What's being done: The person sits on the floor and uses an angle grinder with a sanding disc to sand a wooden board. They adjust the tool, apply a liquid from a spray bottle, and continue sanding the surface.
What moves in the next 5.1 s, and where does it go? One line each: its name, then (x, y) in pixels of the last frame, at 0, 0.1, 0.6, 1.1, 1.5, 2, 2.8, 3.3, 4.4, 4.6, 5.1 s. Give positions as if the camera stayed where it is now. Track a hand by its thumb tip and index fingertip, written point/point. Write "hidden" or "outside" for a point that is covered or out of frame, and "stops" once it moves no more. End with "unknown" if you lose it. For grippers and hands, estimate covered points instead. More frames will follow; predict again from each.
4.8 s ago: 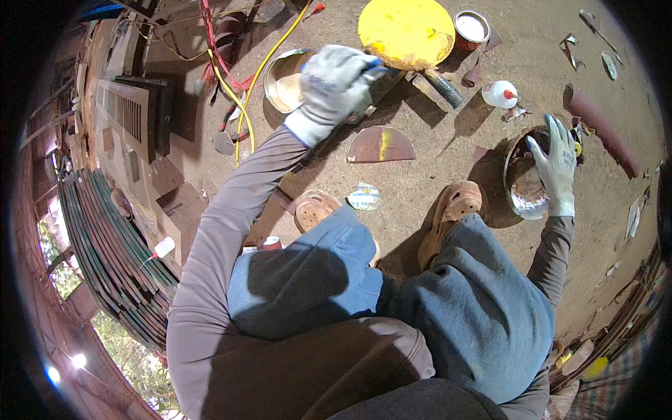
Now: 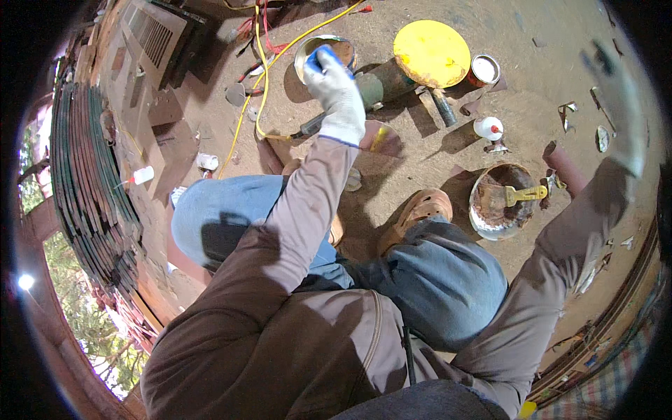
white squeeze bottle with red nozzle: (488, 128) (488, 128) (488, 128) (479, 115) (467, 108) (471, 105) (472, 109) (494, 110) (488, 115) (487, 114) (477, 106)
left hand: (325, 47)/(327, 46) (300, 57)/(313, 52) (149, 96)/(158, 84) (160, 93)/(163, 79) (155, 96)/(164, 79) (155, 91)/(166, 76) (110, 104)/(144, 65) (330, 65)/(332, 51) (400, 53)/(394, 48) (404, 52)/(390, 44) (414, 45)/(391, 31)
right hand: (573, 81)/(593, 62) (557, 116)/(574, 94) (479, 139)/(498, 119) (478, 131)/(495, 103) (474, 125)/(485, 93) (480, 124)/(486, 93) (482, 126)/(487, 95) (495, 126)/(514, 104) (488, 136)/(511, 114) (486, 136)/(509, 115) (479, 131)/(504, 108)

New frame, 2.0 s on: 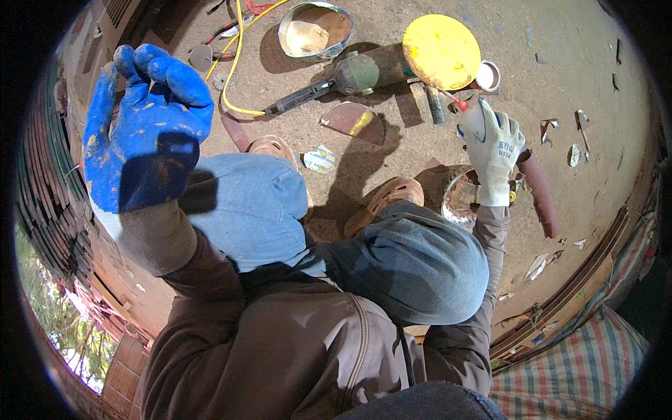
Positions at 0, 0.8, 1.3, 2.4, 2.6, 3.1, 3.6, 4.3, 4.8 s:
white squeeze bottle with red nozzle: (475, 119) (473, 122) (500, 134) (492, 139) (492, 140) (487, 133) (464, 77) (460, 60) (454, 67)
left hand: (113, 75)/(129, 53) (51, 107)/(99, 36) (318, 35)/(323, 19) (406, 41)/(400, 34) (410, 40)/(394, 26) (421, 34)/(397, 12) outside/(354, 3) (294, 6)/(297, 5) (291, 8)/(295, 7)
right hand: (470, 129)/(484, 102) (471, 131)/(484, 104) (487, 138)/(510, 120) (478, 145)/(504, 129) (476, 145)/(502, 129) (472, 140)/(500, 122) (454, 89)/(473, 65) (456, 70)/(466, 48) (455, 77)/(461, 53)

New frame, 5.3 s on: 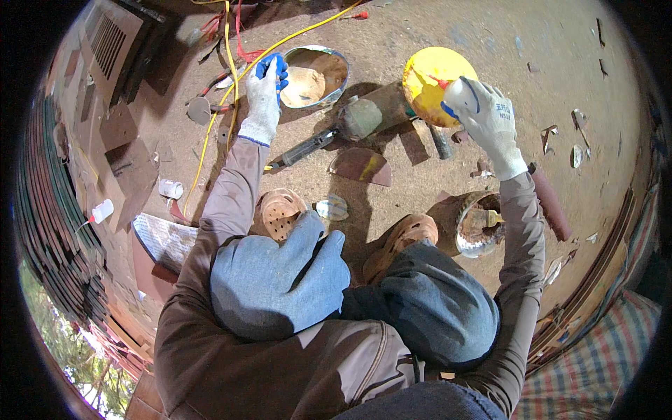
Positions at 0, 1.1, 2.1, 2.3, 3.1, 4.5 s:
white squeeze bottle with red nozzle: (458, 94) (467, 84) (321, 46) (293, 45) (299, 44) (299, 44)
left hand: (274, 59)/(280, 58) (274, 73)/(267, 70) (293, 58)/(287, 51) (274, 85)/(267, 81) (294, 108)/(282, 93) (266, 176)/(250, 174)
right hand: (456, 105)/(464, 80) (455, 89)/(474, 71) (332, 37)/(340, 12) (297, 40)/(309, 23) (439, 241)/(452, 205) (437, 235)/(425, 210)

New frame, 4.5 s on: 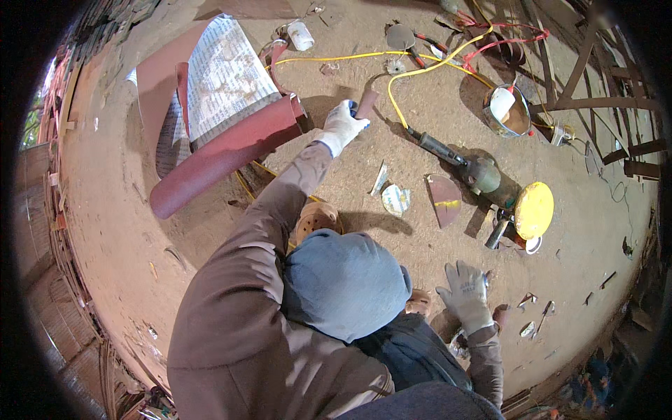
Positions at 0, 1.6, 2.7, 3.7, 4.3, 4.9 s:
half-round sandpaper piece with yellow streak: (443, 199) (443, 199) (443, 199) (443, 188) (440, 162) (438, 163)
reddish-brown sandpaper strip: (366, 103) (408, 149) (361, 137) (364, 146) (423, 163) (422, 159)
left hand: (374, 125)/(361, 109) (406, 150)/(401, 119) (361, 142)/(358, 109) (368, 145)/(367, 129) (420, 166)/(425, 136) (428, 173)/(426, 122)
right hand: (440, 290)/(451, 266) (419, 178)/(412, 169) (376, 161)/(390, 157) (437, 197)/(467, 194) (439, 173)/(447, 164) (428, 170)/(429, 162)

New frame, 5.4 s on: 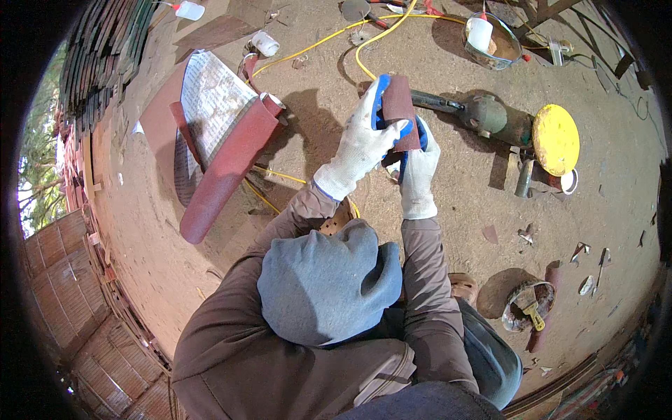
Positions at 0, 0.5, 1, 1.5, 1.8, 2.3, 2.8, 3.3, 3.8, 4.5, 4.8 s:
half-round sandpaper piece with yellow streak: (410, 134) (420, 115) (414, 118) (415, 110) (419, 112) (413, 132) (437, 126) (454, 124) (480, 162) (543, 180) (588, 163)
reddish-brown sandpaper strip: (398, 107) (399, 104) (400, 118) (408, 109) (412, 110) (413, 130) (435, 122) (445, 115) (444, 130) (533, 168) (585, 158)
left hand: (404, 124)/(381, 78) (405, 120)/(393, 88) (388, 123)/(388, 90) (401, 124)/(402, 105) (405, 123)/(407, 109) (413, 148)/(419, 146) (426, 138)/(434, 126) (446, 129)/(448, 113) (430, 112)/(443, 113) (425, 127)/(424, 104) (433, 155)/(424, 143)
right hand: (404, 127)/(404, 114) (415, 118)/(415, 107) (417, 127)/(409, 117) (416, 122)/(422, 110) (428, 125)/(454, 107) (415, 142)/(415, 120) (448, 131)/(449, 105) (455, 122)/(456, 103) (439, 131)/(437, 113) (523, 166)/(540, 170) (580, 156)/(589, 156)

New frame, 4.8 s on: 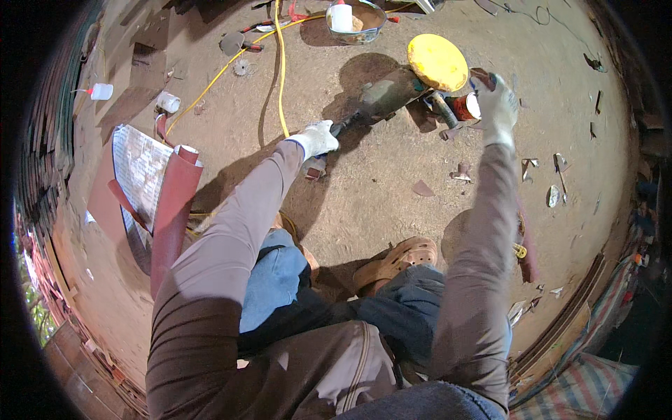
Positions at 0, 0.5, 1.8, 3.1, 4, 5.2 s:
angle grinder with yellow disc: (391, 94) (399, 99) (392, 99) (394, 102) (393, 101) (407, 104)
half-round sandpaper piece with yellow streak: (482, 80) (505, 108) (447, 81) (447, 104) (450, 97) (456, 82)
reddish-brown sandpaper strip: (482, 80) (505, 108) (447, 81) (447, 104) (450, 97) (456, 82)
left hand: (340, 143)/(329, 136) (371, 131)/(373, 140) (371, 136)/(363, 140) (372, 135)/(368, 142) (372, 131)/(367, 141) (377, 137)/(369, 142)
right hand: (475, 79)/(487, 76) (499, 103)/(498, 96) (437, 84)/(457, 89) (437, 95)/(450, 108) (441, 93)/(459, 95) (453, 83)/(463, 82)

